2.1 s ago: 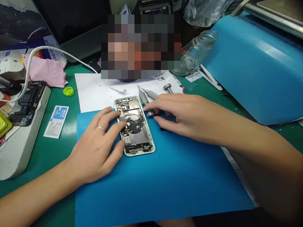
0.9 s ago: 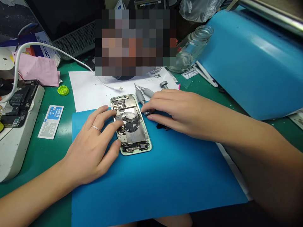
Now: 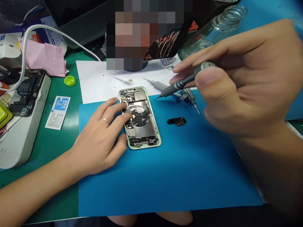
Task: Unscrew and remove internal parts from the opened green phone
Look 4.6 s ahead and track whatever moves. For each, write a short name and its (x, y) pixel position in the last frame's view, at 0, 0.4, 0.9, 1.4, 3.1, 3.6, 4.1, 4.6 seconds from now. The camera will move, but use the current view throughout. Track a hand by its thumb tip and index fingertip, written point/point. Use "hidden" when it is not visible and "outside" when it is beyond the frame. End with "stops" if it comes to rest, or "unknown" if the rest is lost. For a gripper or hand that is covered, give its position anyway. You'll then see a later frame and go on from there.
opened green phone: (140, 118) (139, 119) (139, 119) (139, 118) (138, 118) (134, 112) (135, 117) (137, 119)
gray precision screwdriver: (184, 83) (194, 86) (173, 129) (171, 130) (171, 126) (167, 127) (163, 129) (171, 108)
left hand: (124, 134)/(132, 119) (124, 136)/(134, 120) (124, 138)/(128, 134) (123, 137)/(124, 140) (142, 151)/(132, 135) (133, 139)/(131, 140) (137, 144)/(131, 127) (128, 131)/(126, 130)
right hand: (194, 72)/(181, 70) (172, 90)/(178, 70) (150, 127)/(159, 127) (147, 132)/(158, 137) (146, 130)/(159, 129) unknown

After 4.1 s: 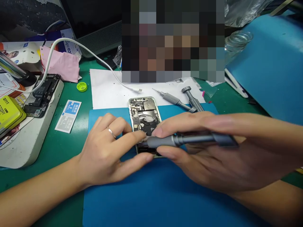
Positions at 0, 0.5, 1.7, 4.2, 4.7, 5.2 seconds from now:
gray precision screwdriver: (182, 141) (192, 121) (188, 121) hidden (179, 145) (178, 146)
left hand: (149, 152)/(143, 135) (140, 139)/(136, 137) (140, 139)/(141, 135) (132, 157)/(142, 150) (135, 157)/(137, 154) (135, 160)/(139, 152)
right hand: (160, 140)/(167, 132) (171, 122)/(178, 120) (166, 125)/(171, 112) unknown

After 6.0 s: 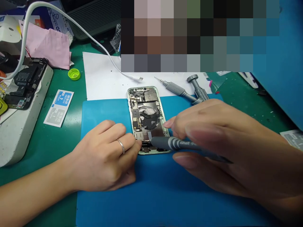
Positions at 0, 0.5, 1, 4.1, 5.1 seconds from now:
gray precision screwdriver: (182, 144) (179, 145) (178, 143) hidden (198, 91)
left hand: (134, 156)/(133, 153) (133, 156)/(123, 164) (127, 149)/(136, 150) (127, 149)/(144, 145) (142, 156)/(136, 106)
right hand: (175, 148)/(153, 144) (167, 141)/(146, 151) (166, 142)/(152, 140) unknown

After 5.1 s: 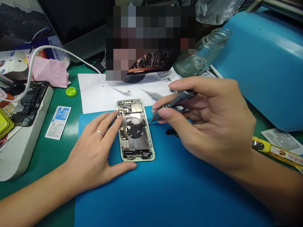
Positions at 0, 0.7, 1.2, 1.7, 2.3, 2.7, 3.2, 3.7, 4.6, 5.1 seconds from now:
opened green phone: (135, 130) (130, 130) (127, 130) stops
gray precision screwdriver: (171, 105) (168, 105) (181, 98) (177, 95) (151, 100) (152, 105) (158, 114) stops
gray precision screwdriver: (158, 97) (158, 97) (158, 97) (158, 97) (158, 97) (158, 97) (160, 97) (163, 98) (165, 95) (162, 99)
right hand: (161, 110)/(166, 88) (155, 114)/(164, 93) (166, 105)/(179, 74) (165, 100)/(159, 90) (159, 113)/(148, 117) (148, 121)/(148, 123) (165, 99)/(161, 103) (165, 103)/(156, 95) (168, 104)/(159, 112) (167, 108)/(166, 118)

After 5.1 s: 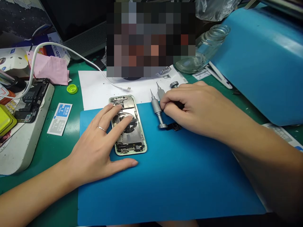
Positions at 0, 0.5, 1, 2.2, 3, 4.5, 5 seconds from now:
opened green phone: (128, 125) (128, 125) (128, 125) (127, 125) (128, 125) (126, 133) (123, 133)
gray precision screwdriver: (162, 96) (154, 99) stops
small black phone component: (174, 127) (174, 127) (165, 141) (136, 145) hidden hidden hidden
left hand: (136, 162)/(132, 117) (134, 158)/(135, 129) (135, 159)/(129, 134) (133, 161)/(137, 149) (132, 164)/(143, 148) (148, 169)/(141, 150) (147, 167)/(140, 149)
right hand: (167, 104)/(165, 114) (183, 122)/(174, 113) (170, 144)/(162, 137) (140, 146)/(139, 147) (156, 141)/(155, 140) (146, 119)/(148, 107) (148, 116)/(152, 104)

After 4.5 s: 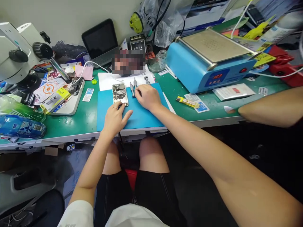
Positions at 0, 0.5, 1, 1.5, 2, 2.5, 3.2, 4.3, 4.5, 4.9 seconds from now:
dark gray precision screwdriver: (147, 81) (147, 81) (147, 81) (147, 81) (145, 79) (139, 69) (138, 75) (147, 79) (148, 80) (145, 80)
left hand: (130, 112)/(127, 105) (130, 112)/(127, 104) (132, 113)/(129, 104) (130, 112)/(127, 104) (132, 115)/(127, 104) (130, 114)/(126, 103) (132, 119)/(127, 106) (132, 115)/(128, 104) stops
right hand: (132, 93)/(134, 88) (134, 93)/(137, 87) (138, 88)/(143, 83) (145, 84)/(151, 78) (142, 80)/(145, 77) (135, 76)/(137, 72) (137, 80)/(135, 76) (149, 81)/(144, 84) (152, 81)/(147, 85) (144, 82)/(138, 82)

